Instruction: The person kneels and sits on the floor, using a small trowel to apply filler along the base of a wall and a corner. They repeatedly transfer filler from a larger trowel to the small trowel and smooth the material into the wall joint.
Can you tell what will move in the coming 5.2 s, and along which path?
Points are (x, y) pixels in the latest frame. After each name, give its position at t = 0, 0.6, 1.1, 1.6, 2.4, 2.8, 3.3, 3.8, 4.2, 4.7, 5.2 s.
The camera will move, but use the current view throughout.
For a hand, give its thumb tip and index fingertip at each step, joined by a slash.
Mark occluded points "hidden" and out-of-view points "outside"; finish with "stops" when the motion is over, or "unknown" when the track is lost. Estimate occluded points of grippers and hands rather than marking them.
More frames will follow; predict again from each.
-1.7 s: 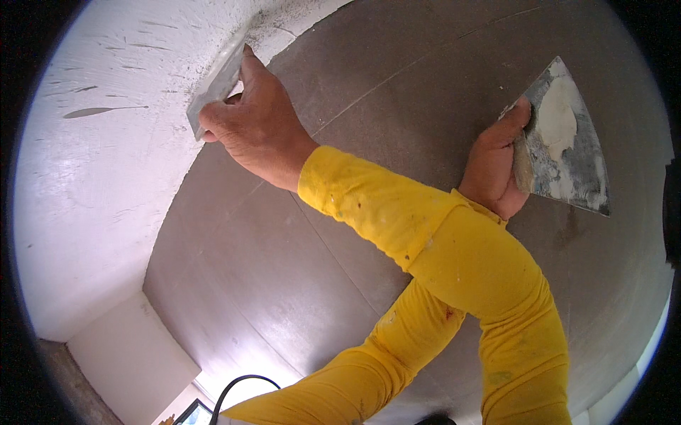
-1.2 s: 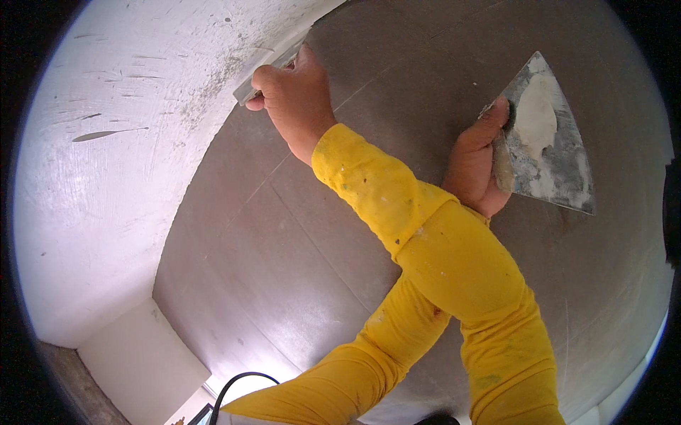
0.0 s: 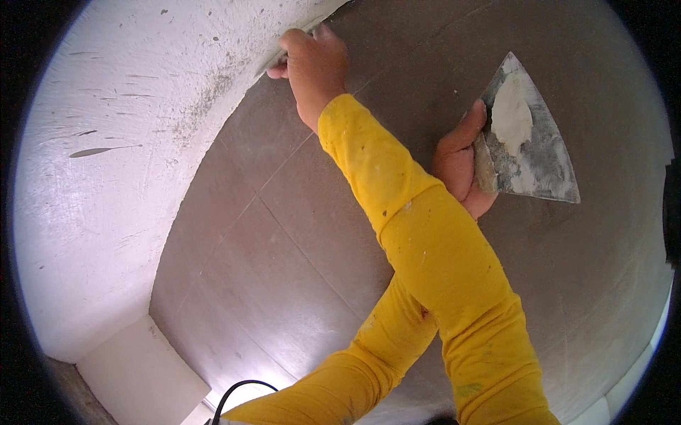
small metal trowel: (279, 53) (325, 32) (314, 27) (523, 199) (569, 162) (612, 168) (577, 46) (582, 63) (584, 76) (587, 91) (629, 220)
large metal trowel with filler: (521, 138) (519, 137) (520, 135) (522, 142) (524, 154) (537, 169) (538, 153) (545, 170) (522, 181) (529, 148) (546, 184)
left hand: (465, 100)/(509, 98) (468, 104)/(505, 101) (470, 102)/(504, 98) (478, 103)/(508, 103) (490, 104)/(521, 108) (497, 113)/(524, 115) (480, 106)/(519, 99) (528, 122)/(539, 139) (522, 125)/(529, 126) (481, 106)/(511, 101) (514, 130)/(533, 128)
right hand: (282, 41)/(288, 35) (348, 25)/(337, 22) (329, 3)/(318, 2) (612, 250)/(598, 184) (562, 245)/(553, 235) (614, 233)/(596, 220) (604, 104)/(599, 80) (399, 7)/outside (372, 16)/(363, 1) (608, 142)/(594, 119) (648, 251)/(648, 229)

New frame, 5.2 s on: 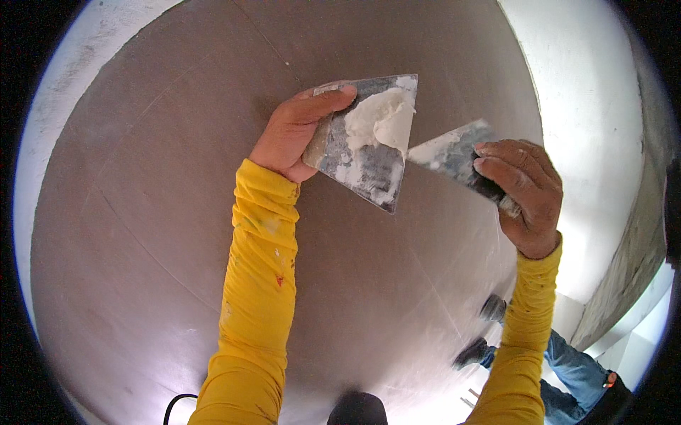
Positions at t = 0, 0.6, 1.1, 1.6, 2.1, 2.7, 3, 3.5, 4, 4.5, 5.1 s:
small metal trowel: (463, 159) (473, 154) (462, 2) outside outside outside outside outside (433, 77) outside outside
large metal trowel with filler: (367, 138) (385, 165) (357, 71) (337, 64) (337, 64) (336, 63) (337, 61) (328, 71) (352, 108) (309, 50) (315, 46)
left hand: (335, 92)/(356, 92) (384, 112)/(404, 111) (301, 47)/(333, 39) (285, 50)/(315, 40) (288, 51)/(319, 40) (284, 51)/(316, 38) (284, 49)/(317, 37) (286, 50)/(316, 45) (327, 58)/(342, 67) (257, 43)/(288, 27) (259, 46)/(290, 28)
right hand: (493, 184)/(486, 163) (485, 192)/(474, 173) (482, 36)/(490, 10) outside outside outside outside (496, 5)/outside (463, 125)/(438, 109) outside outside

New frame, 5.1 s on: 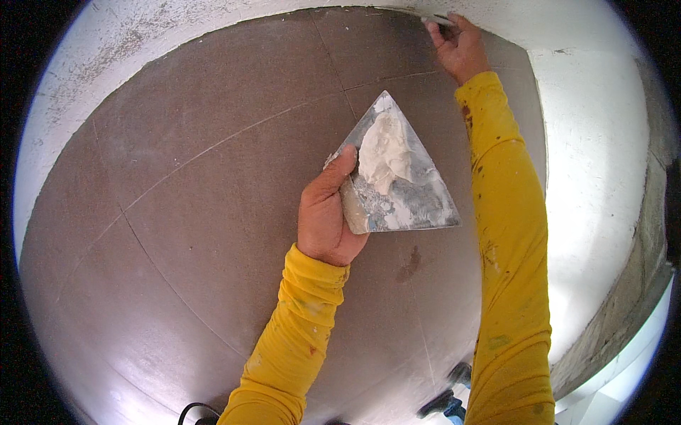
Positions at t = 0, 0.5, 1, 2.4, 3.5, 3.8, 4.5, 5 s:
small metal trowel: (436, 18) (414, 25) hidden (341, 14) (429, 53) (511, 75) (476, 203) (499, 95)
large metal trowel with filler: (392, 173) (388, 170) (384, 168) (374, 176) (369, 174) (382, 181) (406, 226) (390, 162)
right hand: (431, 20)/(441, 14) (418, 39)/(427, 32) outside (345, 17)/(358, 6) (452, 77)/(446, 70) (524, 108)/(516, 94) (509, 234)/(486, 228) (564, 124)/(535, 104)

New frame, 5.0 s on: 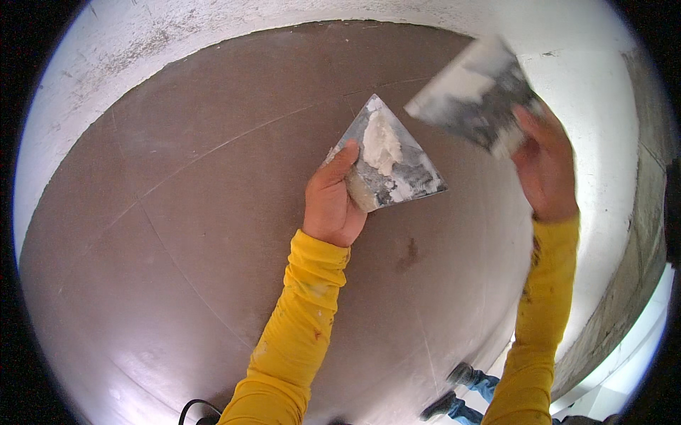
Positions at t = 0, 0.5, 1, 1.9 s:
small metal trowel: (479, 99) (368, 31) (420, 17) (468, 271)
large metal trowel with filler: (387, 159) (390, 164) (378, 159) (373, 161)
left hand: (349, 144)/(370, 132) (355, 148)/(377, 138) (342, 144)/(363, 134) (333, 147)/(351, 128)
right hand: (535, 119)/(511, 104) (389, 30)/(389, 28) (424, 21)/(421, 21) (466, 286)/(461, 277)

